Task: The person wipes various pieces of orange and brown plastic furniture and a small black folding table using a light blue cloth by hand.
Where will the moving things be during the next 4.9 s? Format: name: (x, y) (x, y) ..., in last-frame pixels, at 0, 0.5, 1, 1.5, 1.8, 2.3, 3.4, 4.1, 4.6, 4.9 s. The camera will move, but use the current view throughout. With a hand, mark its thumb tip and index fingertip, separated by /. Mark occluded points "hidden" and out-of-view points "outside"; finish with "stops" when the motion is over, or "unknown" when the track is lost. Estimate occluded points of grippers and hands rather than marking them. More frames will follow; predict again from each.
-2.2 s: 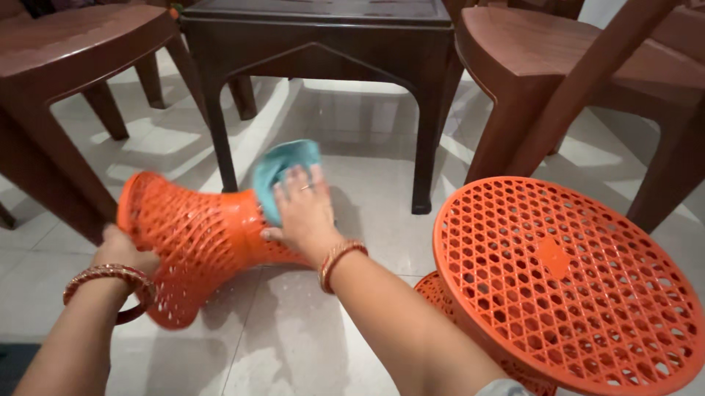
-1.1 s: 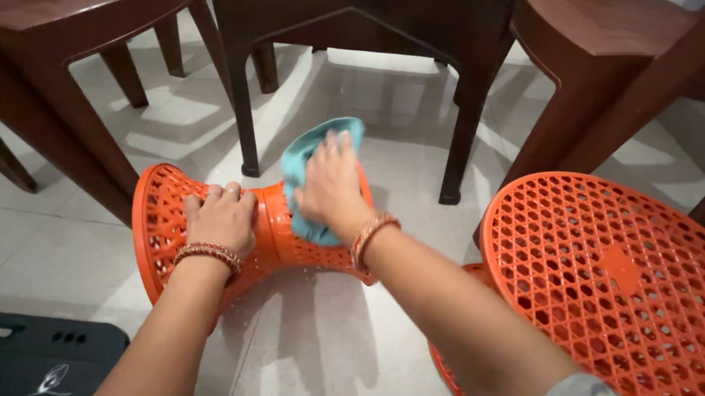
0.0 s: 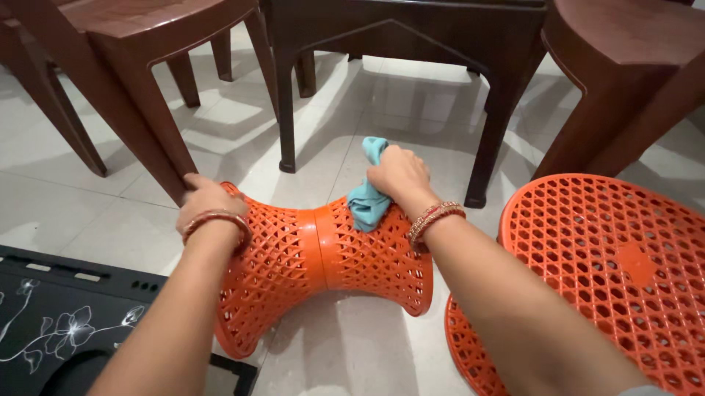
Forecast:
light blue cloth: (370, 192) (362, 183) (332, 167) (338, 181) (338, 205) (326, 240) (349, 204) (356, 179) (311, 126) (271, 239)
orange plastic lattice stool: (314, 251) (293, 209) (300, 206) (304, 221) (307, 232) (308, 259) (291, 254) (306, 261) (322, 261) (337, 223)
left hand: (241, 195)/(198, 167) (203, 191)/(185, 187) (286, 214)/(270, 179) (290, 203)/(271, 193) (298, 221)/(272, 196) (309, 278)/(280, 215) (296, 283)/(285, 205) (338, 216)/(314, 198) (240, 97)/(306, 111) (257, 163)/(278, 161)
right hand: (378, 173)/(388, 164) (363, 197)/(367, 158) (323, 190)/(334, 163) (329, 180)/(337, 163) (330, 202)/(333, 194) (319, 215)/(328, 215) (335, 177)/(346, 156) (356, 148)/(357, 166) (321, 139)/(326, 128) (272, 227)/(279, 210)

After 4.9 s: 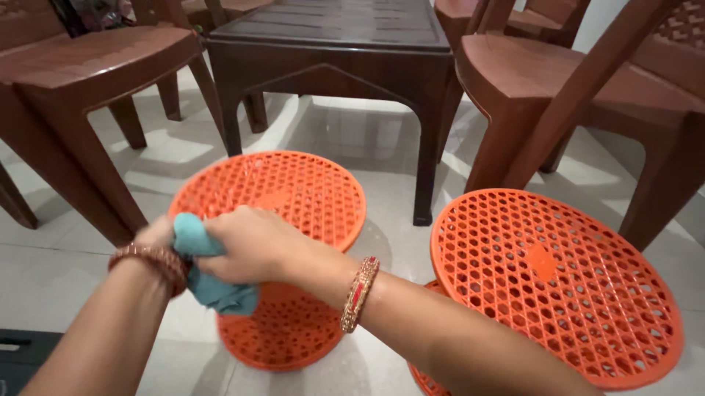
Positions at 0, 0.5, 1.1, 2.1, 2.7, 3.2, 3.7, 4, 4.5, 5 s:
light blue cloth: (211, 270) (180, 231) (294, 177) (85, 275) (5, 367) outside outside outside outside (53, 322)
orange plastic lattice stool: (273, 247) (270, 248) (271, 246) (254, 211) stops
black folding table with flower print: (24, 361) (24, 361) (24, 361) outside outside outside outside outside outside outside
left hand: (198, 198)/(219, 195) (171, 225)/(180, 220) (170, 213)/(170, 206) (54, 286)/(41, 290) outside outside outside outside outside outside
right hand: (211, 259)/(218, 241) (173, 272)/(185, 231) (289, 170)/(301, 153) (78, 295)/(98, 267) outside/(19, 346) outside outside outside outside (112, 363)/(27, 372)

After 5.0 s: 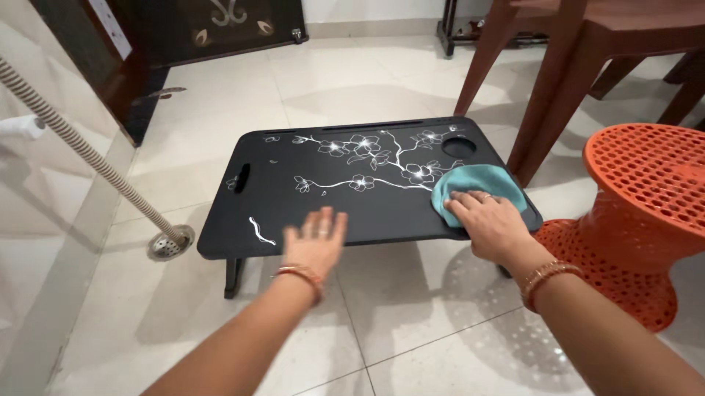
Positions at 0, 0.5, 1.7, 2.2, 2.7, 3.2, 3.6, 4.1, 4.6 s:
light blue cloth: (477, 189) (397, 201) (397, 212) (443, 219) (492, 239) (476, 230) (578, 244) (585, 260) (572, 190)
orange plastic lattice stool: (633, 220) (633, 220) (633, 220) (633, 220) (633, 220) (633, 220) (633, 223) (593, 212) (620, 105)
black folding table with flower print: (358, 185) (346, 194) (321, 204) (312, 213) (316, 220) (300, 220) (344, 217) stops
left hand: (324, 249)/(344, 213) (282, 266)/(311, 224) (334, 285)/(348, 232) (384, 265)/(389, 222) (404, 248)/(412, 225) (447, 248)/(421, 235) (560, 194)/(535, 204) (580, 221)/(581, 217) (586, 141)/(597, 145)
right hand: (477, 233)/(449, 202) (392, 234)/(369, 211) (384, 285)/(369, 228) (440, 264)/(410, 237) (446, 253)/(443, 239) (458, 240)/(452, 215) (645, 210)/(586, 228) (640, 237)/(617, 238) (655, 142)/(643, 142)

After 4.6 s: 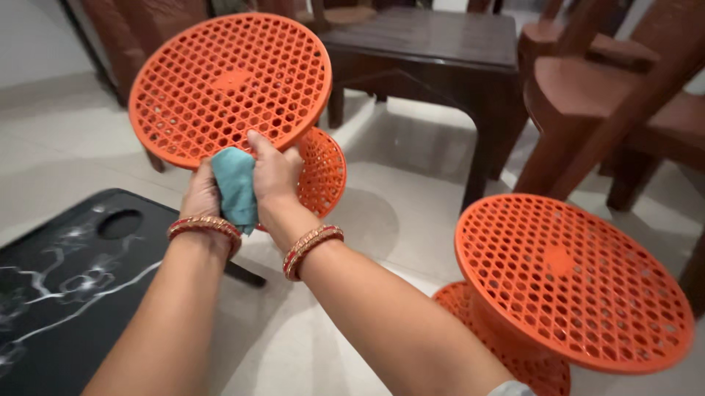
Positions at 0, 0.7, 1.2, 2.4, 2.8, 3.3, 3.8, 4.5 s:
light blue cloth: (235, 187) outside outside outside outside outside outside (118, 329)
orange plastic lattice stool: (242, 110) outside outside outside outside outside outside outside
left hand: (216, 148)/(232, 147) outside outside outside outside outside outside (84, 291)/(61, 285)
right hand: (254, 132)/(255, 133) outside outside outside outside outside outside (113, 326)/(98, 302)

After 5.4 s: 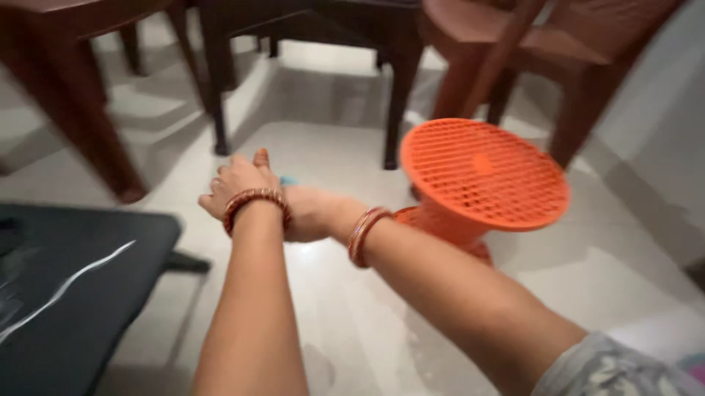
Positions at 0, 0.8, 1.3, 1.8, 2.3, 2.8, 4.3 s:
light blue cloth: (287, 183) (448, 184) (266, 287) outside outside outside (326, 164)
orange plastic lattice stool: (474, 187) (488, 223) (332, 286) outside outside outside outside
left hand: (260, 152)/(244, 169) (389, 182)/(376, 181) (192, 333)/(184, 329) outside outside outside (338, 152)/(294, 160)
right hand: (264, 235)/(252, 222) (435, 195)/(435, 174) (245, 306)/(240, 265) outside outside outside (327, 168)/(315, 167)

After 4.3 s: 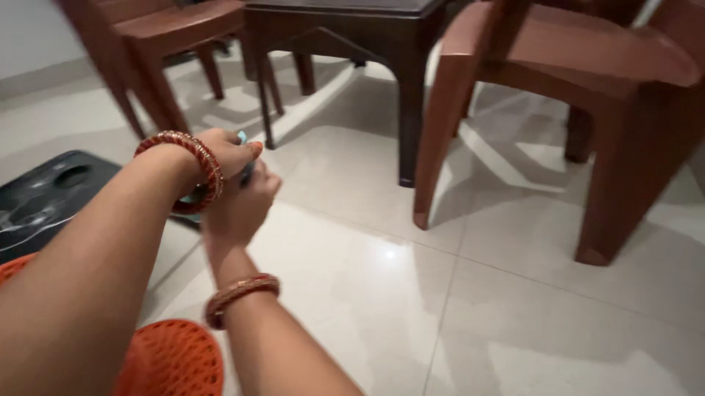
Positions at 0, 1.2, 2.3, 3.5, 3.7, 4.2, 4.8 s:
light blue cloth: (245, 156) (482, 112) (433, 139) (475, 50) (489, 40) (487, 25) outside
left hand: (260, 149)/(240, 151) (481, 86)/(482, 93) (458, 30)/(469, 49) (412, 10)/(438, 18) (416, 13)/(445, 21) outside outside
right hand: (232, 157)/(244, 158) (483, 119)/(505, 85) (419, 165)/(420, 163) (434, 32)/(460, 23) (439, 37)/(464, 18) (436, 45)/(439, 39) (446, 45)/(453, 42)

